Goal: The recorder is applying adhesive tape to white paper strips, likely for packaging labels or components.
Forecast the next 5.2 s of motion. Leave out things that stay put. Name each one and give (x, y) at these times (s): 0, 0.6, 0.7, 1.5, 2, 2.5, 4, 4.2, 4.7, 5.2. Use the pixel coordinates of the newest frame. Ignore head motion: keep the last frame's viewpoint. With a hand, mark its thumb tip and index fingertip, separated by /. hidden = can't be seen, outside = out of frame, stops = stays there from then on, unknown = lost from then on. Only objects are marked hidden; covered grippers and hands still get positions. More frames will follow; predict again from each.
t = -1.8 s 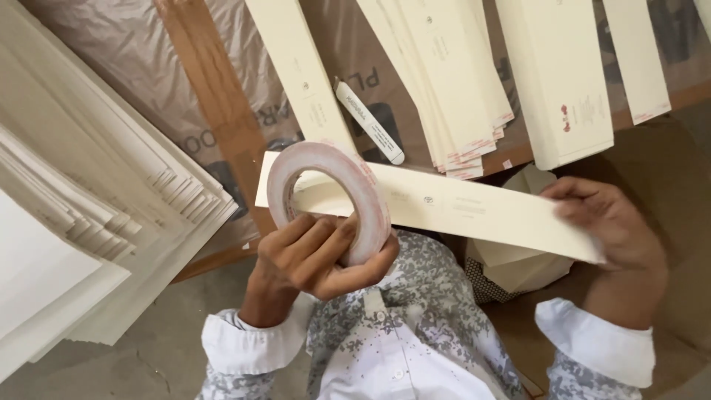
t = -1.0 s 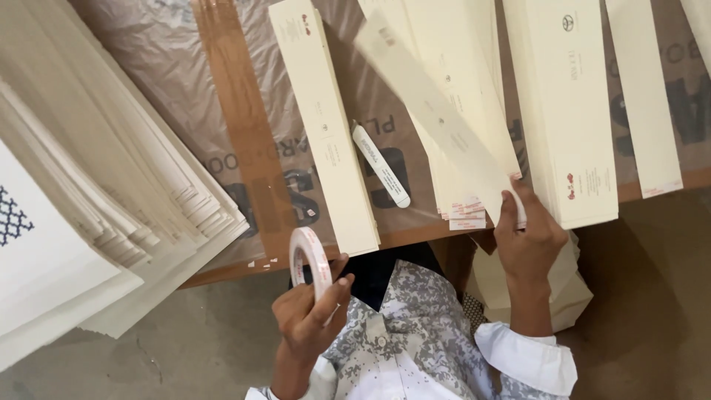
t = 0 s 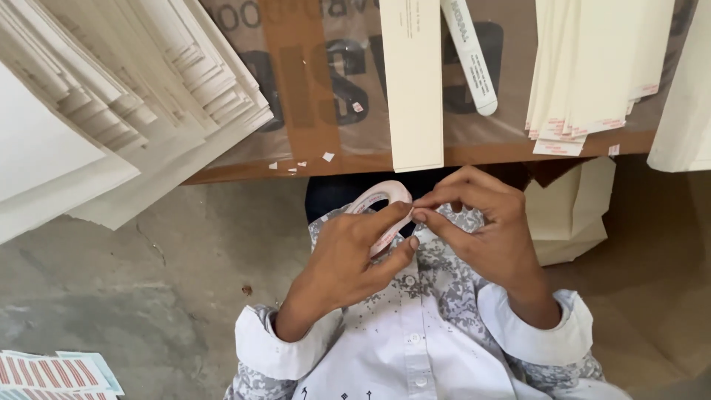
roll of white adhesive tape: (375, 217) (344, 203) (342, 192) (337, 175) (336, 172) (347, 170) (352, 193) (353, 197) (331, 197) (325, 189)
cream paper strip: (413, 69) (413, 69) (413, 69) (413, 69) (413, 69) (417, 102) outside outside outside outside
left hand: (414, 244)/(412, 213) (376, 193)/(376, 199) (375, 180)/(374, 188) (370, 164)/(371, 183) (368, 163)/(371, 179) (373, 158)/(374, 177) (359, 198)/(365, 192) (361, 198)/(371, 193) (340, 189)/(353, 185) (329, 188)/(344, 182)
right hand: (417, 214)/(420, 201) (461, 184)/(466, 179) (461, 170)/(467, 169) (441, 154)/(450, 161) (459, 149)/(488, 164) (440, 168)/(427, 152) (404, 129)/(458, 75) (394, 115)/(450, 56) (400, 126)/(443, 60) (569, 53)/(607, 22)

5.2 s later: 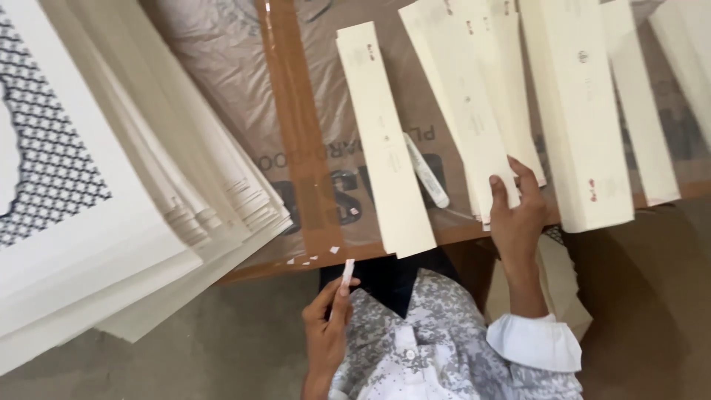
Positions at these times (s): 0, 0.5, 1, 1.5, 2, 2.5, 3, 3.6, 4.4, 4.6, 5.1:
roll of white adhesive tape: (342, 289) (364, 271) (374, 264) hidden hidden hidden hidden hidden hidden hidden hidden
cream paper strip: (467, 106) (468, 207) stops
cream paper strip: (388, 139) (388, 139) (388, 139) (388, 139) (388, 139) (386, 216) (394, 227) stops
left hand: (346, 287)/(356, 282) (354, 263)/(384, 271) (378, 258)/(397, 269) (390, 273)/(387, 285) (391, 262)/(389, 273) (383, 259)/(383, 267) (385, 253)/(382, 254) (378, 247)/(369, 264) stops
right hand: (493, 177)/(509, 159) (418, 240)/(416, 229) (412, 257)/(417, 253) (434, 249)/(440, 251) (431, 243)/(436, 246) (419, 243)/(426, 245) (426, 241)/(433, 245) (417, 237)/(424, 239) (446, 224)/(453, 228) (422, 250)/(422, 241) (408, 259)/(388, 247)

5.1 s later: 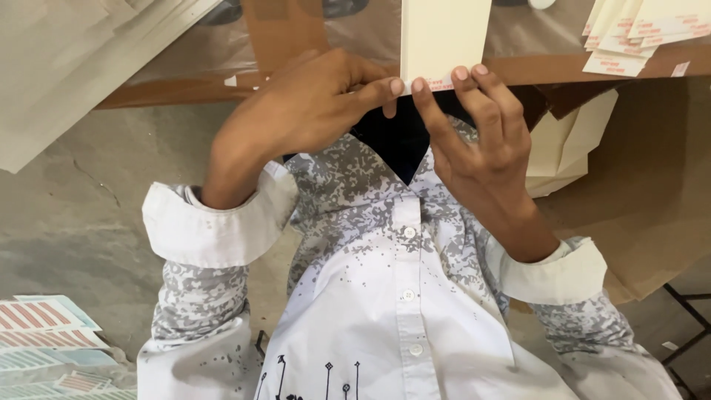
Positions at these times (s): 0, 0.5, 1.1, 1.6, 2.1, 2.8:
roll of white adhesive tape: hidden (334, 169) (337, 154) (343, 164) (341, 161) (279, 65)
cream paper strip: (446, 42) (456, 18) outside outside outside outside
left hand: (390, 85)/(378, 110) (391, 174)/(393, 166) (371, 145)/(377, 141) (377, 158)/(380, 155) (371, 159)/(379, 163) (310, 112)/(308, 84)
right hand: (444, 111)/(417, 86) (453, 120)/(443, 82) (424, 59)/outside (406, 81)/outside (479, 76)/outside outside

